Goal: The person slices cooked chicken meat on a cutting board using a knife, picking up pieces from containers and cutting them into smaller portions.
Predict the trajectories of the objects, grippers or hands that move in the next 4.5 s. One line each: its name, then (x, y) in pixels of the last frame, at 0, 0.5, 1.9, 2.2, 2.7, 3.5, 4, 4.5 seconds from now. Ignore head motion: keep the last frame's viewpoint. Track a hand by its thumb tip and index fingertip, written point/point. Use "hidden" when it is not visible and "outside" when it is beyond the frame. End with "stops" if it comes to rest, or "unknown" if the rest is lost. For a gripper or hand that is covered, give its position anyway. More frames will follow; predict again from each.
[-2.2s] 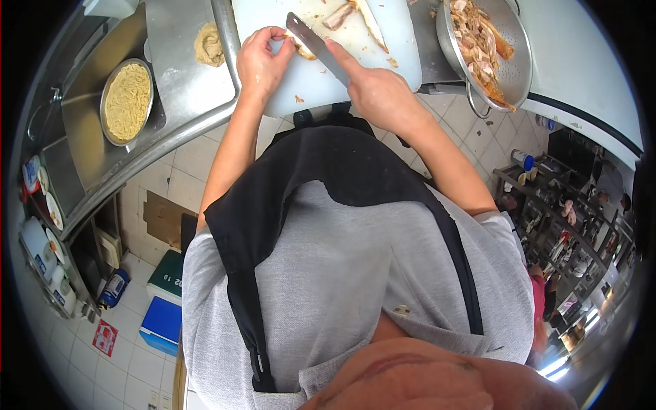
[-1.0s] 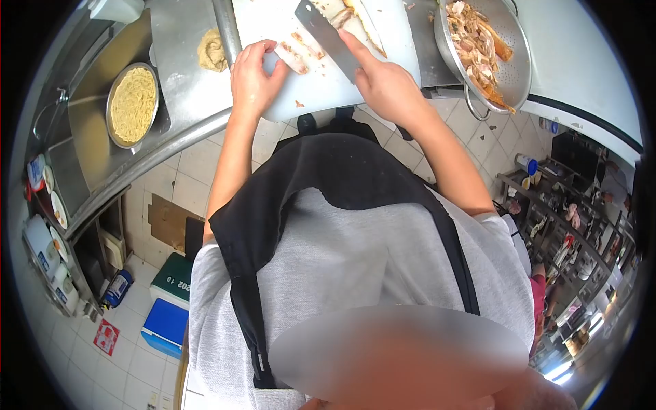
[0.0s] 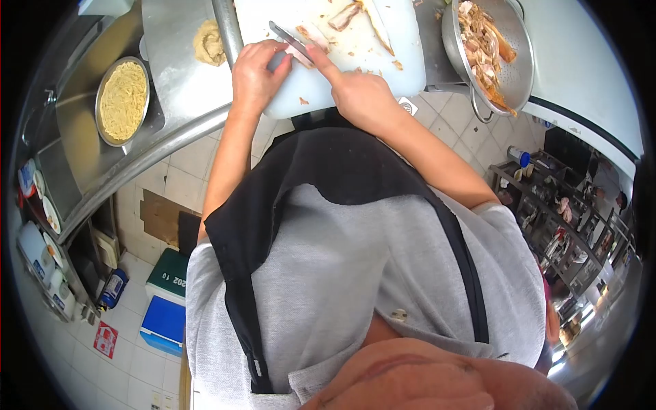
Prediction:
cleaver with black handle: (299, 47) (312, 61) (336, 39) (332, 35) (334, 19) (408, 36) (412, 28) (417, 25)
pale chicken strip: (299, 56) (298, 57) (320, 45) (322, 44) (323, 43) (324, 44) (324, 34) (320, 27)
left hand: (288, 58)/(285, 47) (284, 56)/(282, 48) (311, 45)/(311, 34) (313, 46)/(311, 35) (308, 43)/(311, 32) (303, 50)/(303, 35) (300, 40)/(298, 27) (301, 26)/(293, 19)
right hand: (342, 90)/(313, 49) (353, 97)/(322, 54) (364, 80)/(343, 36) (363, 82)/(342, 37) (354, 60)/(342, 18) (413, 51)/(427, 27) (407, 47)/(420, 23) (406, 48)/(421, 23)

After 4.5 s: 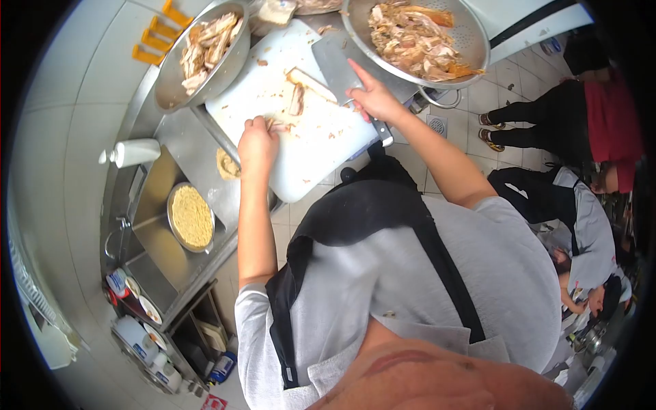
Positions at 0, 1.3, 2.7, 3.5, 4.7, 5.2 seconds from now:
cleaver with black handle: (340, 72) (333, 75) (323, 91) stops
clear plastic bag of sliced chicken: (313, 5) (313, 5) outside outside hidden hidden
left hand: (271, 129)/(264, 126) outside (323, 23)/(322, 21) outside unknown
right hand: (349, 95)/(349, 64) (352, 94)/(349, 63) (350, 102)/(342, 89) outside unknown

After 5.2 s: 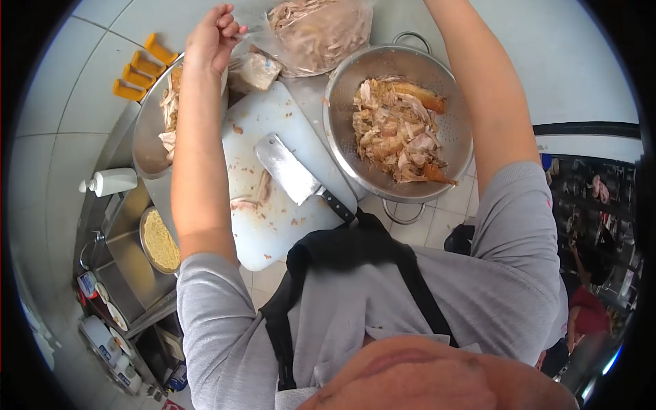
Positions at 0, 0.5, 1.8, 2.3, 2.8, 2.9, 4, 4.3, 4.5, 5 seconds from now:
cleaver with black handle: (294, 174) (294, 174) (294, 174) (294, 174) (294, 174) (294, 174) (312, 198) (319, 199) (336, 197) (342, 195)
clear plastic bag of sliced chicken: hidden (318, 34) (311, 34) (313, 46) hidden hidden hidden hidden hidden hidden
long chicken bone piece: (281, 167) (281, 167) (281, 167) (281, 167) (281, 167) (281, 167) (281, 167) (281, 167) (292, 174) (201, 142)
pale chicken strip: (244, 203) (244, 203) (244, 203) (244, 203) (244, 203) (244, 203) (255, 215) (250, 219) (246, 223) (237, 232)
short browned chicken piece: (263, 187) (263, 187) (263, 187) (263, 187) (263, 187) (263, 187) (268, 215) (265, 223) stops

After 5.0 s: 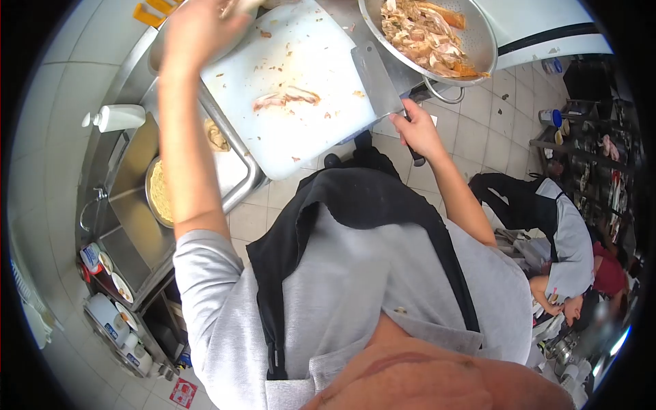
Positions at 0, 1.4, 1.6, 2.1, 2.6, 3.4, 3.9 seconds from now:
cleaver with black handle: (379, 84) (321, 98) (320, 97) (314, 96) (296, 81) (318, 94) (322, 89)
pale chicken strip: (270, 101) (287, 98) (286, 97) (285, 96) (282, 94) (294, 94) (302, 93)
left hand: (244, 16)/(233, 0) (296, 95)/(289, 90) (296, 93)/(288, 89) (296, 95)/(290, 89) (282, 79)/(276, 77) (313, 37)/(306, 41) (295, 84)/(291, 81)
right hand: (390, 116)/(388, 107) (358, 127)/(329, 93) (357, 128)/(327, 94) (348, 126)/(318, 91) (331, 111)/(305, 82) (344, 111)/(317, 82) (347, 109)/(331, 76)

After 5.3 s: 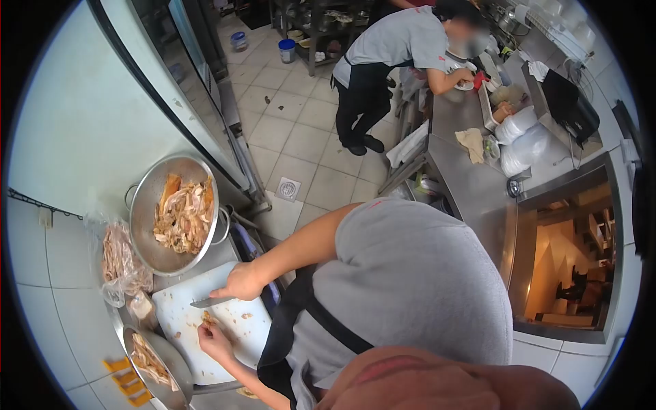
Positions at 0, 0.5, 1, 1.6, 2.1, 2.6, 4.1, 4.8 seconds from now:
cleaver with black handle: (212, 301) (212, 300) (214, 299) (214, 303) (214, 304) (214, 317) (217, 326) (220, 328)
pale chicken strip: (209, 321) (208, 326) (208, 332) (206, 333) (209, 337) (210, 331) (218, 341) (219, 340)
left hand: (211, 324)/(210, 324) (212, 327)/(210, 334) (215, 331)/(210, 331) (209, 329)/(208, 336) (212, 335)/(203, 333) (213, 326)/(206, 326) (218, 342)/(212, 343) (221, 342)/(217, 342)
right hand: (241, 295)/(212, 294) (240, 294)/(212, 293) (242, 291)/(213, 293) (239, 292)/(210, 294) (240, 294)/(209, 295) (237, 303)/(209, 310) (238, 309)/(211, 320) (240, 309)/(215, 321)

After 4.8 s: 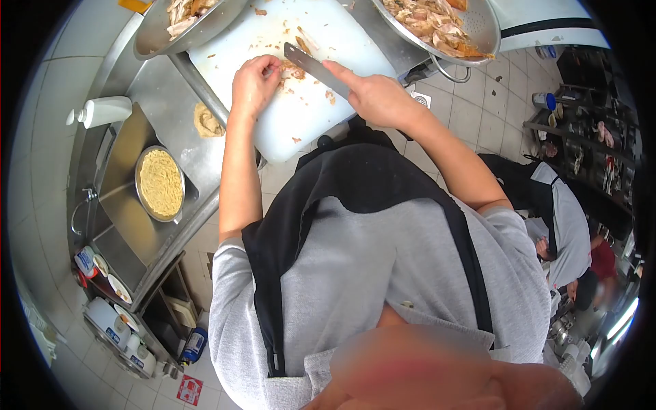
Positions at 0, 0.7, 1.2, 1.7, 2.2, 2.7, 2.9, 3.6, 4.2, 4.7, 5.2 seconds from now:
cleaver with black handle: (318, 71) (316, 70) (300, 61) (311, 68) (338, 39) (350, 37) stops
pale chicken strip: (290, 70) (291, 72) (292, 71) (294, 74) (288, 73) (282, 77) (279, 79) (270, 86) (270, 86) (267, 86) (266, 82)
short browned chicken piece: hidden hidden hidden hidden hidden (308, 57) (307, 58) (293, 26) hidden hidden hidden
left hand: (279, 71)/(276, 65) (282, 69)/(276, 70) (283, 68)/(277, 69) (283, 67)/(277, 67) (286, 80)/(281, 56) (299, 63)/(307, 44) (302, 65)/(299, 56) (297, 35)/(290, 30) outside (261, 92)/(256, 80) (256, 87)/(250, 82)
right hand: (355, 96)/(327, 62) (359, 88)/(322, 59) (341, 79)/(306, 51) (342, 85)/(314, 56) (351, 59)/(344, 23) (359, 60)/(362, 32) stops

